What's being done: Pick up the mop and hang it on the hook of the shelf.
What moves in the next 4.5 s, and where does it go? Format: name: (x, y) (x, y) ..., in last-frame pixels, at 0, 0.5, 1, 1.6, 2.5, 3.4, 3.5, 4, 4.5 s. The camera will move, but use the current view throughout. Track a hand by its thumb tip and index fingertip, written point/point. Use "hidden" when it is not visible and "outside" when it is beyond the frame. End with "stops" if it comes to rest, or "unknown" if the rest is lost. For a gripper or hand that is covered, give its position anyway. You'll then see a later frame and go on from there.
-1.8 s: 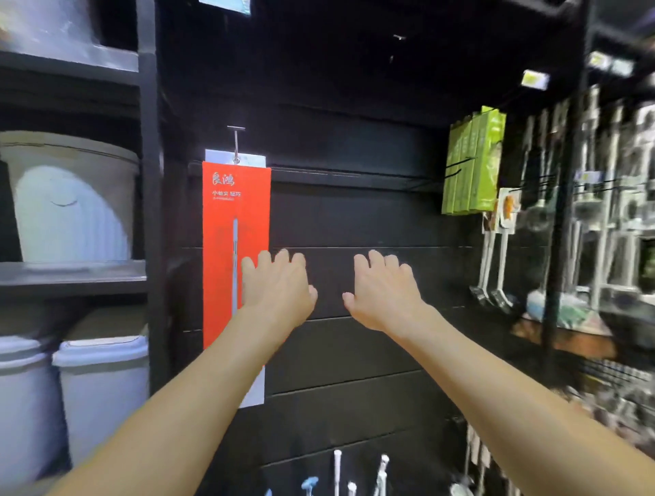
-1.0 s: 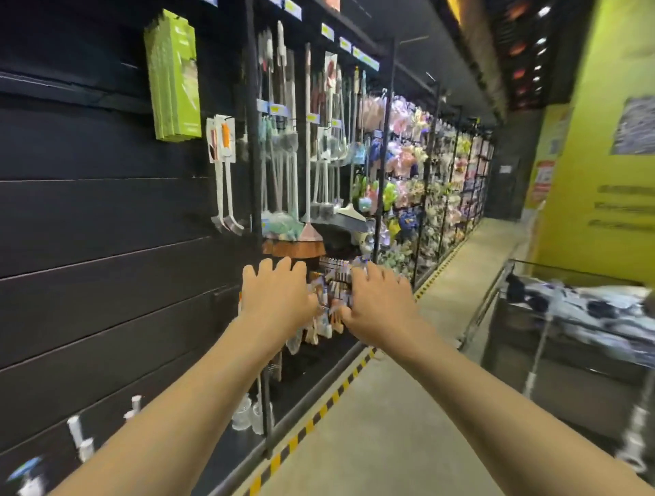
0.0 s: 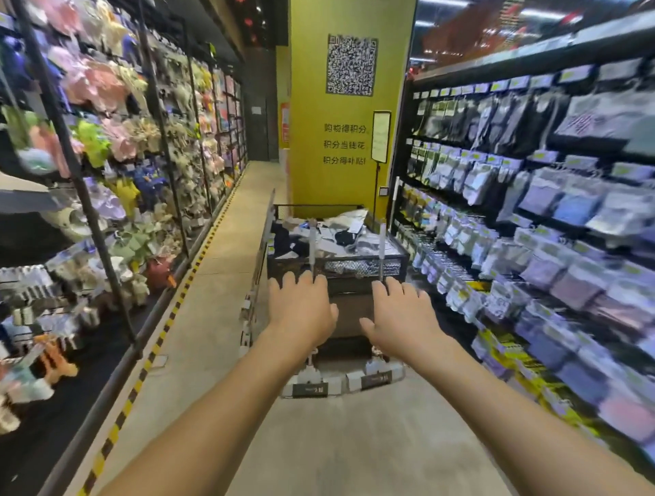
mop with steel pole and light grey grip: (382, 274) (382, 274) (382, 274) (382, 274) (382, 274) (385, 276) (385, 274) (386, 252) (392, 236)
left hand: (335, 303)/(320, 276) (387, 274)/(375, 263) (414, 254)/(401, 247) (398, 247)/(388, 244) (389, 245)/(375, 243) (388, 253)/(386, 252) (389, 251)/(388, 250) (389, 231)/(389, 226) (393, 211)/(392, 206)
right hand: (360, 317)/(378, 285) (413, 281)/(427, 265) (438, 261)/(444, 249) (417, 246)/(421, 239) (391, 234)/(393, 234) (383, 240)/(381, 239) (384, 237)/(382, 237) (388, 216)/(388, 210) (396, 190)/(394, 187)

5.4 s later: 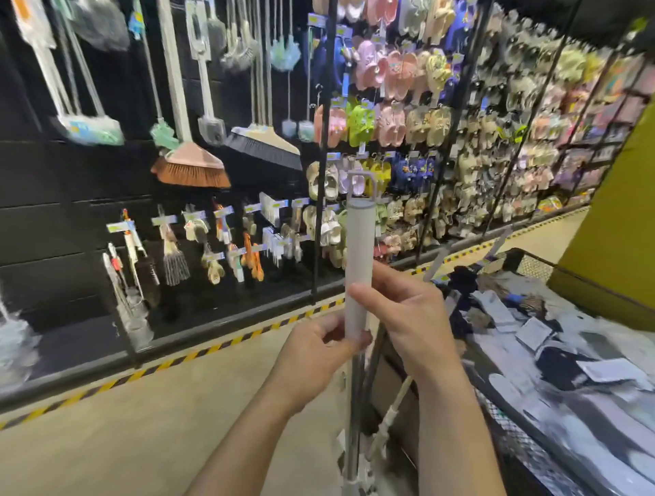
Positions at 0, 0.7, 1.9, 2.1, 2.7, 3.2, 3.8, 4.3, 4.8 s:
mop with steel pole and light grey grip: (353, 440) (76, 394) outside outside outside outside outside outside outside
left hand: (366, 333)/(368, 316) (42, 273)/(48, 256) outside outside outside outside outside outside outside
right hand: (353, 288)/(355, 258) outside outside outside outside outside outside outside outside

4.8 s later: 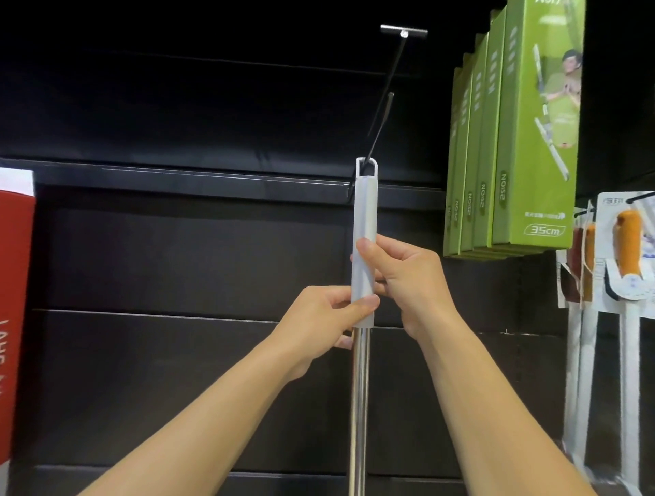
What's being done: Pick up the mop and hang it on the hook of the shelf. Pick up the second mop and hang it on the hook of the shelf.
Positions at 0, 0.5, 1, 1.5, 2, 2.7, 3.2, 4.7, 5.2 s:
mop with steel pole and light grey grip: (358, 445) (344, 425) (337, 417) (340, 431) (336, 448) (336, 448) (336, 448) hidden hidden
left hand: (376, 292)/(379, 287) (360, 296)/(361, 293) (354, 295)/(353, 293) (351, 296)/(347, 293) (317, 348)/(305, 314) outside unknown
right hand: (362, 238)/(360, 235) (350, 251)/(351, 248) (345, 254)/(348, 250) (342, 258)/(348, 255) (350, 347)/(365, 315) outside unknown

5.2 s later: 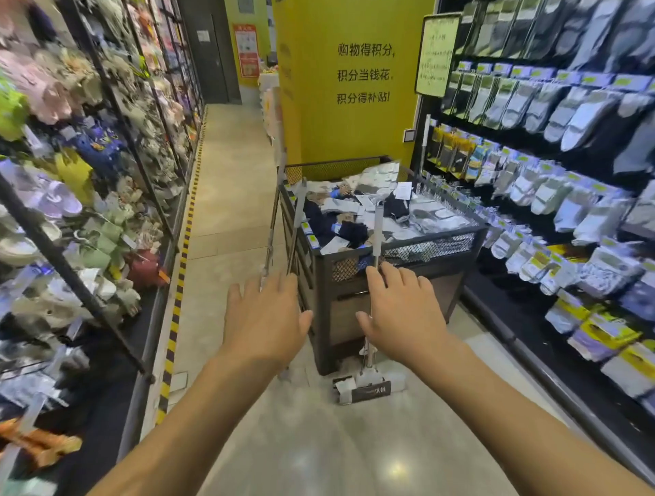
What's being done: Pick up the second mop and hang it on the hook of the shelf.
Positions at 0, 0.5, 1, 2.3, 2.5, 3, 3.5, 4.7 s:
mop with steel pole and light grey grip: (376, 266) (376, 266) (376, 266) (380, 266) (381, 265) (376, 242) (378, 215) (417, 324)
left hand: (312, 305)/(296, 277) (366, 260)/(348, 244) (371, 236)/(361, 224) (382, 239)/(380, 236) (383, 238)/(381, 234) (381, 215)/(379, 206) (379, 181)/(375, 171) (390, 275)/(375, 268)
right hand: (356, 312)/(372, 268) (403, 263)/(409, 236) (405, 240)/(410, 223) (376, 219)/(373, 219) (376, 216)/(373, 216) (377, 193)/(374, 187) (378, 151)/(376, 140) (404, 233)/(403, 219)

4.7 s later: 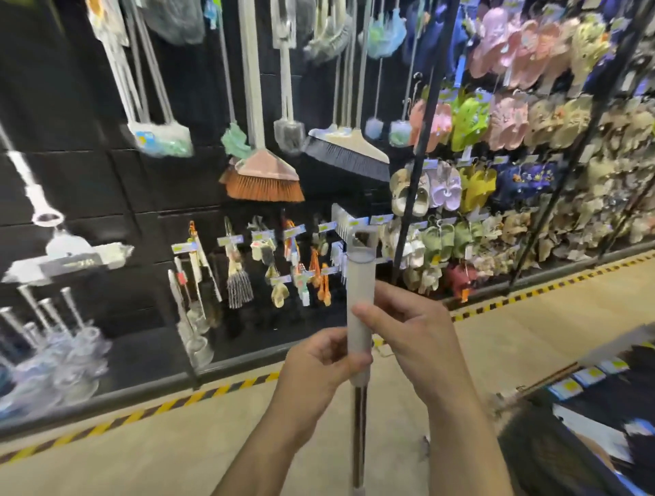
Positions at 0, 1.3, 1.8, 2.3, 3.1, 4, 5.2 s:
mop with steel pole and light grey grip: (358, 450) outside outside outside outside outside outside
left hand: (368, 358)/(366, 336) outside outside outside outside outside outside
right hand: (357, 304)/(350, 281) outside outside outside outside outside outside

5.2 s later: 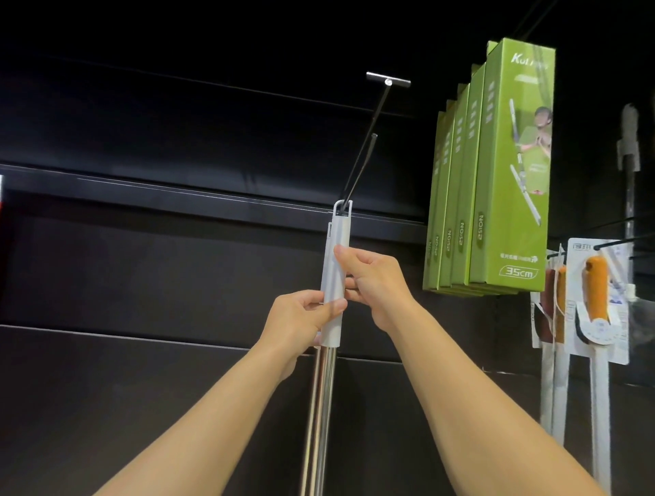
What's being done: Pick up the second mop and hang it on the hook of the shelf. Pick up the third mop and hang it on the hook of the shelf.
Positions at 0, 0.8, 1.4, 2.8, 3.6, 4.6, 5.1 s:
mop with steel pole and light grey grip: (319, 445) (306, 468) outside hidden hidden hidden hidden
left hand: (342, 297)/(334, 291) (337, 312)/(328, 306) (294, 426)/(279, 384) unknown
right hand: (338, 243)/(337, 245) (328, 261)/(330, 264) (310, 408)/(335, 364) unknown

